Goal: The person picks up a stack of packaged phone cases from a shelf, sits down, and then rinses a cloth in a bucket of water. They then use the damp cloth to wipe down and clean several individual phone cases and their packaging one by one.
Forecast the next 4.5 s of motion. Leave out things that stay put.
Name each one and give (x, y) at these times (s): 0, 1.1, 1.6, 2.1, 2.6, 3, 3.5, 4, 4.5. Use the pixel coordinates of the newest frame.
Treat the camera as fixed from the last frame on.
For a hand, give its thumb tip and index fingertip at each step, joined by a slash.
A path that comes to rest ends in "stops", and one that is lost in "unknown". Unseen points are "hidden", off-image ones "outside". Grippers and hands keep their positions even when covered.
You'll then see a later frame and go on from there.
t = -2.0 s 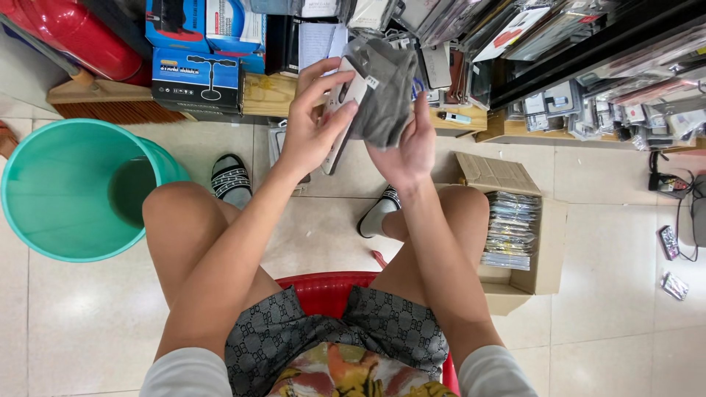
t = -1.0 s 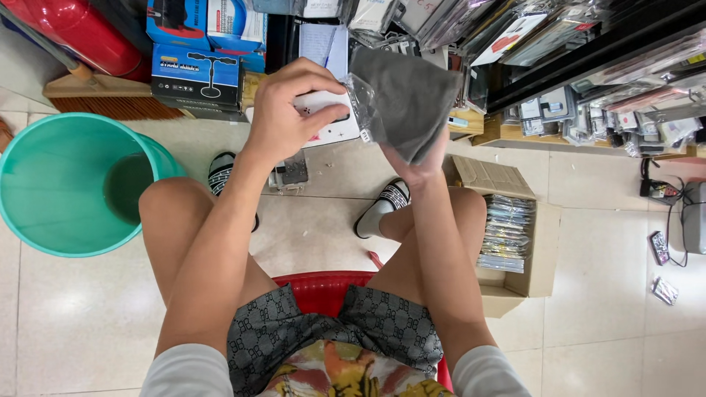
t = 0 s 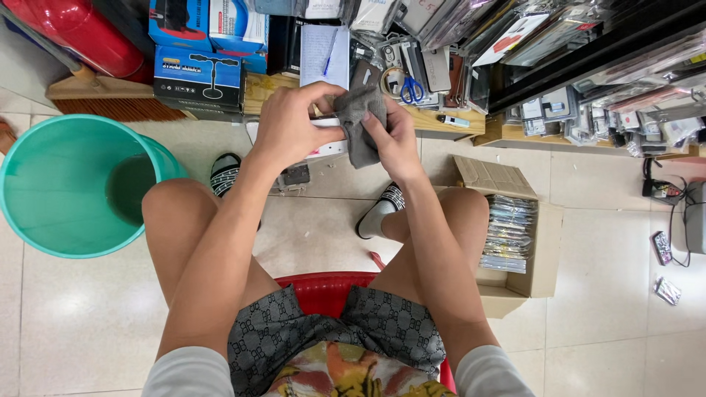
gray cleaning cloth: (360, 121) (367, 120) (366, 123) (368, 121) (372, 119) (366, 125) (364, 126) (358, 126) (340, 145)
white phone case with pink flowers in plastic sleeve: (316, 138) (319, 152) (315, 146) (318, 136) (327, 145) (310, 144) (308, 149) (301, 127) (304, 139)
left hand: (352, 132)/(347, 97) (356, 134)/(352, 93) (348, 118)/(344, 92) (343, 101)/(341, 85) (343, 110)/(336, 104) (329, 80)/(338, 83) (329, 82)/(331, 77) (293, 53)/(296, 51) (297, 58)/(303, 55)
right hand: (365, 106)/(361, 111) (368, 93)/(376, 115) (366, 98)/(372, 120) (374, 94)/(379, 114) (372, 98)/(384, 120) (362, 109)/(363, 107) (363, 105)/(361, 107) (390, 104)/(365, 111) (329, 133)/(327, 140)

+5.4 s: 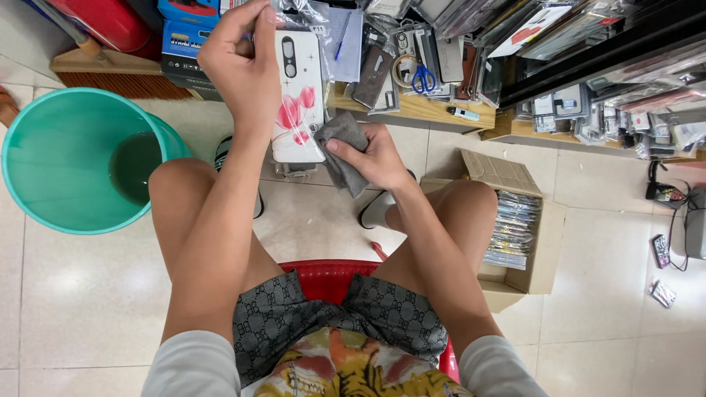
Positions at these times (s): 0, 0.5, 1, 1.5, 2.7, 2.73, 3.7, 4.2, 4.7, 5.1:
gray cleaning cloth: (344, 150) (374, 125) (376, 120) (387, 117) (382, 88) (385, 83) (360, 85) (407, 94) (369, 139) (364, 139)
white phone case with pink flowers in plastic sleeve: (298, 97) (330, 130) (333, 136) (354, 121) (372, 148) (374, 149) (352, 132) (350, 110) (342, 80) (351, 79)
left hand: (263, 12)/(271, 6) (331, 48)/(337, 47) (343, 64)/(346, 64) (358, 80)/(374, 84) (360, 85)/(399, 89) (362, 88)/(398, 91) (333, 78)/(362, 65) (354, 90)/(347, 59) (317, 54)/(323, 67) (324, 61)/(307, 52)
right hand: (330, 141)/(349, 157) (360, 109)/(378, 136) (376, 100)/(370, 106) (401, 85)/(390, 83) (380, 87)/(387, 45) (384, 85)/(387, 47) (360, 94)/(366, 52) (415, 85)/(431, 59) (350, 114)/(356, 127) (355, 109)/(359, 119)

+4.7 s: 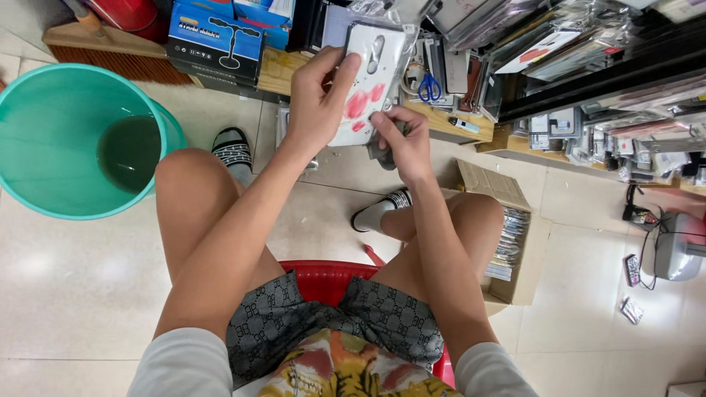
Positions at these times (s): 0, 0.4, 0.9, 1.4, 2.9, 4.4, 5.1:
gray cleaning cloth: (387, 146) (379, 145) (371, 191) hidden (389, 161) (430, 92) (435, 80)
white phone case with pink flowers in plastic sleeve: (368, 85) (364, 82) (356, 166) (357, 140) (386, 163) stops
clear swan phone case in white IRIS package: (285, 124) (285, 124) (285, 124) (285, 124) (373, 79) (342, 68) (346, 68)
left hand: (353, 57)/(355, 71) (353, 65)/(336, 53) (346, 64)/(348, 48) (358, 58)/(359, 47) (343, 40)/(379, 37) (316, 35)/(364, 24) (321, 35)/(343, 25)
right hand: (370, 119)/(374, 132) (373, 114)/(375, 124) (360, 178)/(368, 185) (368, 155)/(376, 160) (389, 126)/(390, 150) (459, 100)/(443, 79) (459, 94)/(437, 76)

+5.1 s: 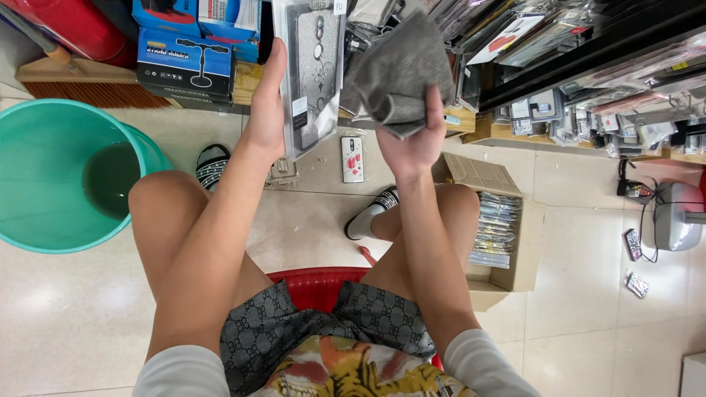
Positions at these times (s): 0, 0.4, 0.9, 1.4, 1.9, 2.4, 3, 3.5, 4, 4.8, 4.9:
gray cleaning cloth: (402, 77) (393, 79) (335, 109) (388, 71) (318, 126) (369, 87) (389, 100) (384, 103) (405, 82) (348, 125) (367, 113)
clear swan phone case in white IRIS package: (313, 75) (311, 77) (336, 101) (353, 126) (310, 81) (347, 144) (320, 82) (332, 106) (351, 118) (308, 80) (313, 85)
left hand: (276, 47)/(303, 34) (275, 45)/(317, 32) (307, 73)/(354, 84) (340, 100)/(345, 96) (276, 51)/(319, 47) (344, 96)/(369, 84) (309, 60)/(308, 52) (322, 82)/(317, 69) (345, 96)/(345, 76) (286, 76)/(283, 72) (293, 79)/(289, 80)
right hand: (426, 88)/(404, 73) (408, 108)/(404, 83) (322, 157)/(316, 101) (399, 82)/(388, 68) (321, 170)/(297, 125) (362, 117)/(367, 63) (429, 98)/(402, 70) (379, 109)/(368, 78) (424, 77)/(415, 83) (342, 134)/(358, 92) (358, 121)/(381, 82)

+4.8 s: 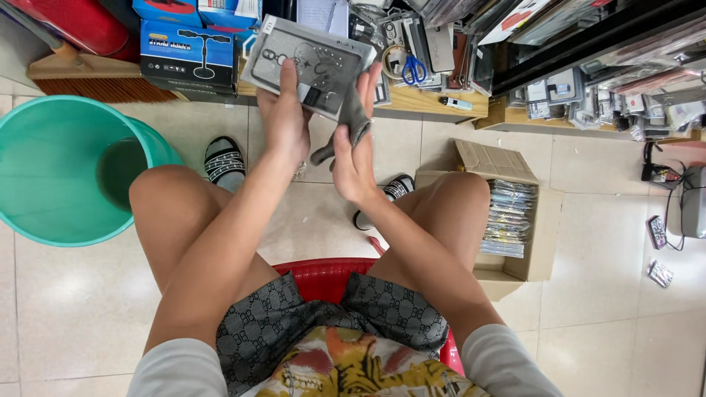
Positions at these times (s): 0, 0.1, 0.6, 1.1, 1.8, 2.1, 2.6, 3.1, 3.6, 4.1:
gray cleaning cloth: (350, 116) (370, 103) (386, 89) (357, 112) (347, 126) (392, 83) (426, 78) (317, 115) (370, 83) (314, 119)
clear swan phone case in white IRIS package: (309, 68) (314, 74) (313, 67) (283, 73) (315, 98) (345, 120) (363, 101) (323, 59) (361, 135) (327, 70)
left hand: (285, 65)/(283, 61) (293, 68)/(289, 69) (255, 66)/(294, 38) (221, 38)/(274, 50) (300, 56)/(313, 80) (342, 85)/(331, 94) (354, 93)/(356, 63) (277, 41)/(335, 43) (349, 93)/(392, 92) (288, 61)/(319, 81)
right hand: (343, 126)/(360, 80) (360, 111)/(384, 69) (385, 75)/(380, 72) (370, 92)/(373, 121) (338, 128)/(335, 90) (379, 90)/(387, 53) (452, 76)/(436, 51) (369, 156)/(318, 84) (362, 93)/(383, 35) (319, 148)/(308, 94)

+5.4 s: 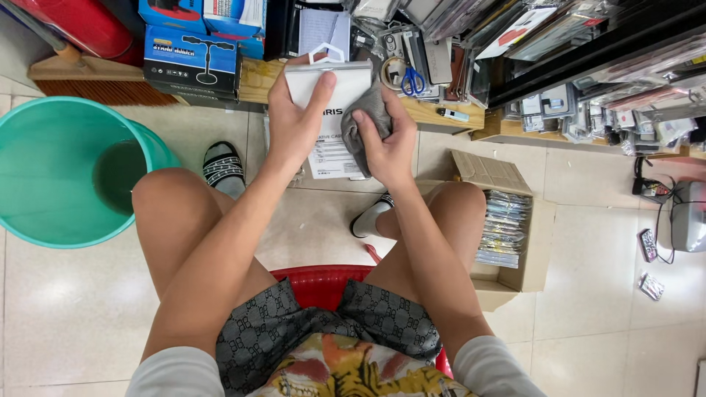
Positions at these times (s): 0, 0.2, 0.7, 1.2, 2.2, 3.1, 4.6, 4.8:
gray cleaning cloth: (365, 124) (380, 119) (389, 102) (395, 104) (399, 102) (356, 132) (374, 134) (364, 142)
clear swan phone case in white IRIS package: (332, 117) (342, 119) (354, 118) (362, 127) (364, 128) (350, 101) (342, 94) (344, 91)
left hand: (332, 79)/(322, 60) (335, 80)/(329, 76) (366, 119)/(367, 110) (362, 124)/(375, 116) (372, 128)/(372, 113) (332, 117)/(346, 93) (348, 99)/(323, 60) (346, 112)/(338, 61)
right hand: (366, 109)/(372, 86) (370, 105)/(381, 85) (414, 98)/(399, 101) (403, 93)/(398, 101) (410, 93)/(401, 89) (356, 128)/(362, 106) (360, 116)/(377, 115) (365, 124)/(369, 109)

